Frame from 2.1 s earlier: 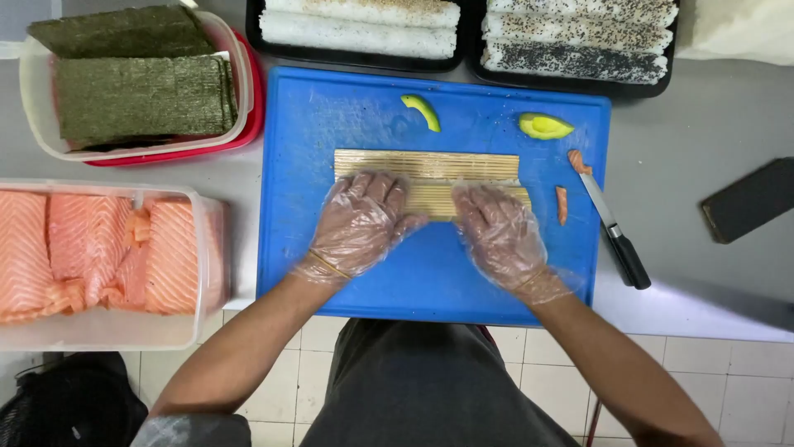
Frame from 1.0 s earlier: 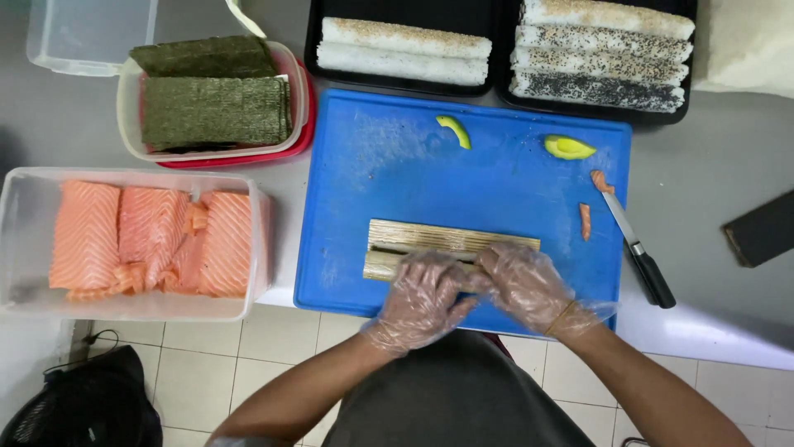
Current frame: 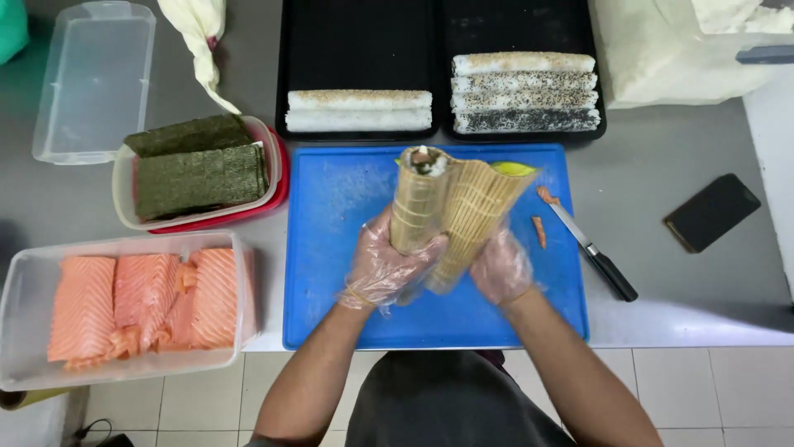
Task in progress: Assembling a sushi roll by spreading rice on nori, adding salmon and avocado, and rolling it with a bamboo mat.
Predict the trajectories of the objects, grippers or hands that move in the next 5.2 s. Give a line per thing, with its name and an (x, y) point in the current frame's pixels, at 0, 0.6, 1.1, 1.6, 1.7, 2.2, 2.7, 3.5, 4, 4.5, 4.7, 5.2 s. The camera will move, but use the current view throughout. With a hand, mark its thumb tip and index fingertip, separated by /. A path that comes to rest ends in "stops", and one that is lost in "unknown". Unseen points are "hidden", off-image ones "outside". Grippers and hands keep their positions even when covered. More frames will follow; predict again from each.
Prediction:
bamboo rolling mat: (457, 214) (428, 237) (452, 207) (466, 193) (464, 193) (461, 197) (449, 193) (450, 271) (435, 272) (449, 273) (454, 273) (465, 273)
rice-covered sushi roll: (422, 186) (432, 260) hidden hidden hidden hidden hidden (451, 267) hidden hidden hidden (481, 273)
left hand: (453, 244)/(432, 217) (445, 272)/(421, 243) (420, 229)/(414, 221) (436, 207)/(432, 200) (437, 189)/(439, 179) (438, 188)/(436, 182) (433, 211)/(436, 205) (472, 276)/(454, 255) (472, 298)/(448, 253) (466, 299)/(451, 253) (470, 291)/(466, 242) (453, 269)/(442, 270)
right hand: (473, 233)/(471, 209) (449, 269)/(448, 247) (477, 212)/(477, 207) (485, 196)/(480, 187) (487, 195)/(486, 189) (485, 192)/(482, 187) (462, 205)/(462, 197) (474, 329)/(444, 219) (455, 295)/(444, 256) (399, 320)/(391, 243) (372, 321)/(374, 253) (443, 280)/(451, 253)

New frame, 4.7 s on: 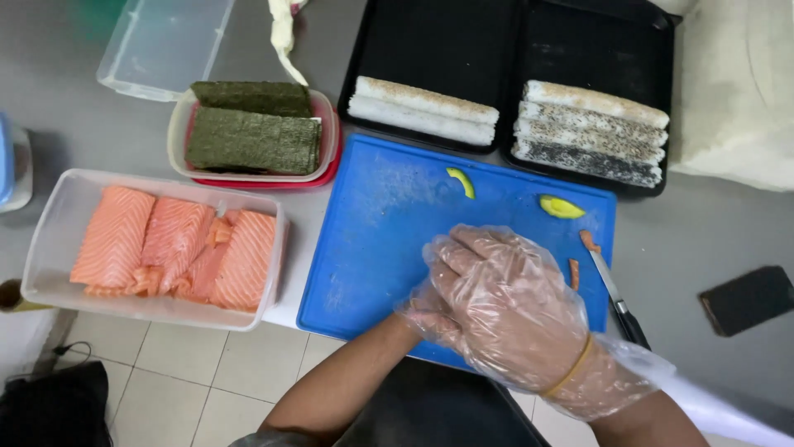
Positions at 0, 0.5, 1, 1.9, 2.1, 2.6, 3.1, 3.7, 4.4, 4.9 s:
bamboo rolling mat: (489, 293) (496, 295) (444, 260) (449, 273) (451, 275) (448, 284) (448, 284) (451, 257) (460, 260) (450, 259)
rice-covered sushi roll: hidden (511, 299) (481, 317) (439, 342) (440, 345) (452, 282) (457, 281) (454, 283) (460, 261) (451, 257)
left hand: (505, 316)/(510, 266) (483, 288)/(470, 286) (512, 299)/(476, 241) (402, 341)/(413, 311) (405, 350)/(404, 318) (420, 293)/(415, 260) (432, 282)/(422, 257) (435, 309)/(450, 271) (453, 279)/(430, 233) (424, 302)/(392, 250)
right hand: (413, 323)/(425, 256) (471, 296)/(486, 272) (433, 269)/(435, 244) (475, 366)/(470, 329) (477, 371)/(471, 336) (483, 304)/(487, 273) (522, 301)/(537, 297) (504, 299)/(536, 301) (520, 232)/(522, 222) outside

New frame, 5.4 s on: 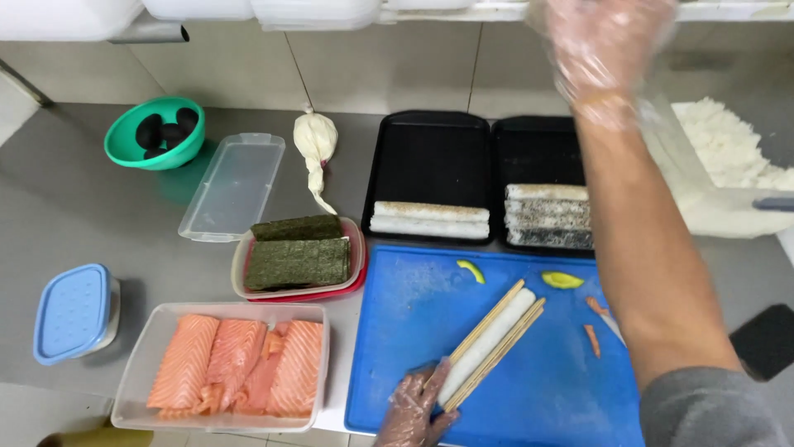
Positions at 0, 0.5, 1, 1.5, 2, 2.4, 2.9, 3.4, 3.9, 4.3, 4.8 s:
bamboo rolling mat: (486, 349) (494, 351) (498, 351) (497, 354) (498, 356) (497, 360) (494, 360) (484, 354) (481, 372) (473, 398) (484, 405)
rice-covered sushi roll: (486, 345) (482, 342) (478, 338) (474, 338) (475, 338) (476, 339) (479, 350) (470, 349) (484, 359) (483, 357) (476, 354)
sesame shaker with orange lid: (521, 206) (514, 437) (524, 422) (528, 414) (566, 378) (573, 352) (628, 163) hidden hidden hidden hidden
left hand: (457, 415)/(444, 360) (452, 423)/(443, 364) (453, 423)/(444, 360) (454, 420)/(446, 365) (454, 420)/(447, 363) (456, 418)/(447, 363) (460, 421)/(447, 366) (434, 402)/(435, 354) (436, 374)/(430, 328) (452, 327)/(450, 326) (441, 314)/(449, 295)
right hand: outside (497, 443)/(529, 379) (510, 424)/(526, 363) (522, 425)/(527, 361) (553, 379)/(567, 322) (558, 347)/(574, 295) (602, 177)/(717, 115) (499, 44)/outside (549, 372)/(549, 344) (519, 396)/(530, 369) (430, 360)/(437, 338)

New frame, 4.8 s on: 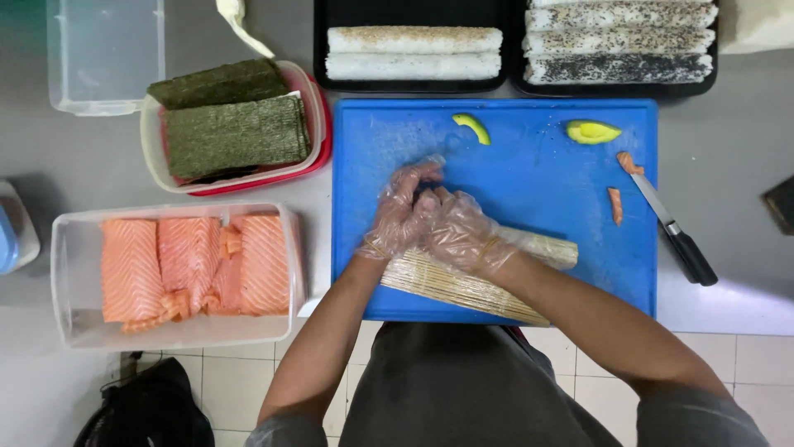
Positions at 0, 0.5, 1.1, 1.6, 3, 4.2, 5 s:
bamboo rolling mat: (478, 273) (478, 243) stops
rice-covered sushi roll: (473, 237) (474, 233) (487, 213) outside outside stops
long nori sheet: (236, 137) (236, 137) (236, 137) (236, 137) (239, 132) (380, 176) (470, 241)
left hand: (429, 194)/(440, 164) (373, 282)/(360, 267) (373, 265)/(360, 265) (369, 256)/(364, 261) (372, 282)/(363, 278) (380, 283)/(376, 286) (452, 256)/(442, 236)
right hand: (418, 233)/(425, 208) (466, 237)/(474, 195) (490, 219)/(451, 188) outside (288, 137)/(282, 93) (452, 169)/(447, 165) (523, 223)/(521, 218)

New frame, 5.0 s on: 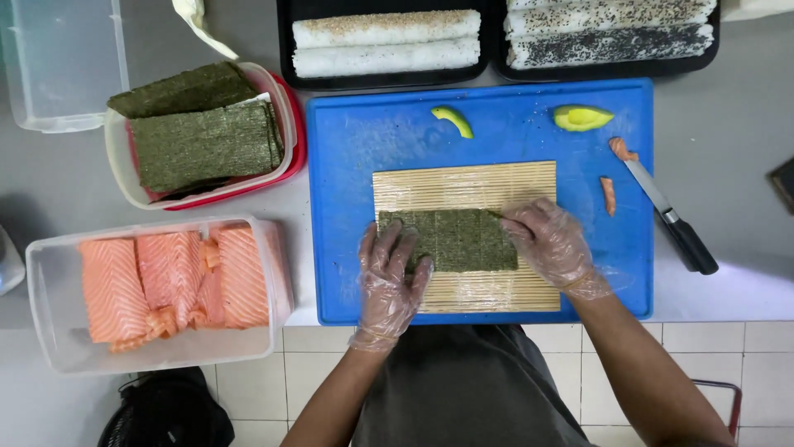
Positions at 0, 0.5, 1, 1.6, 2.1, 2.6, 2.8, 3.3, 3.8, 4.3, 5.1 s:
left hand: (428, 257)/(416, 238) (424, 256)/(411, 237) (500, 247)/(477, 191) (508, 247)/(493, 185) (517, 244)/(502, 184) (512, 243)/(497, 186) (509, 245)/(493, 187) (487, 242)/(473, 192) stops
right hand: (503, 218)/(500, 213) (501, 214)/(508, 213) (501, 214)/(511, 208) outside outside outside outside (500, 256)/(505, 242) (502, 258)/(511, 253) (508, 225)/(530, 240) (498, 235)/(531, 234)

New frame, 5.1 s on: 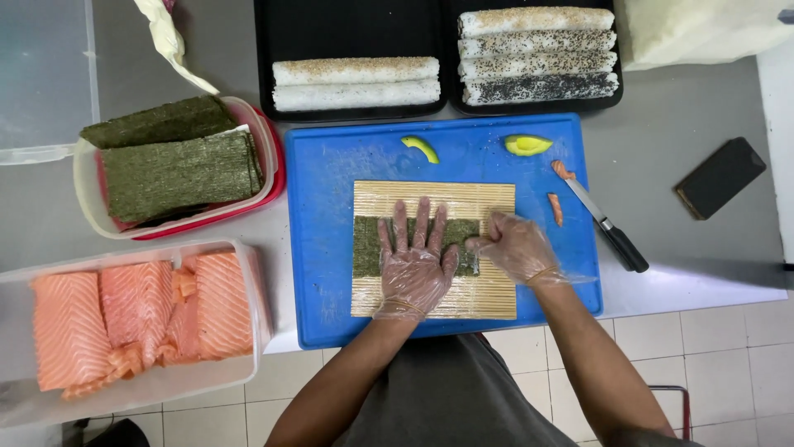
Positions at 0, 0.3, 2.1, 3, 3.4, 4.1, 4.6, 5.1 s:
small square nori piece: hidden hidden hidden (311, 220) (451, 248) (497, 249) (490, 249) (487, 248)
left hand: (456, 248)/(443, 206) (456, 249)/(444, 207) (271, 222)/(280, 224) (286, 217)/(288, 199) (424, 250)/(417, 220) (470, 269)/(472, 228) (484, 266)/(486, 227) (490, 291)/(485, 235)
right hand: (468, 246)/(497, 243) (476, 223)/(497, 238) (521, 239)/(536, 240) (410, 263)/(409, 249) (470, 239)/(480, 235) (518, 252)/(517, 257) (514, 256)/(513, 254) (481, 260)/(492, 253)

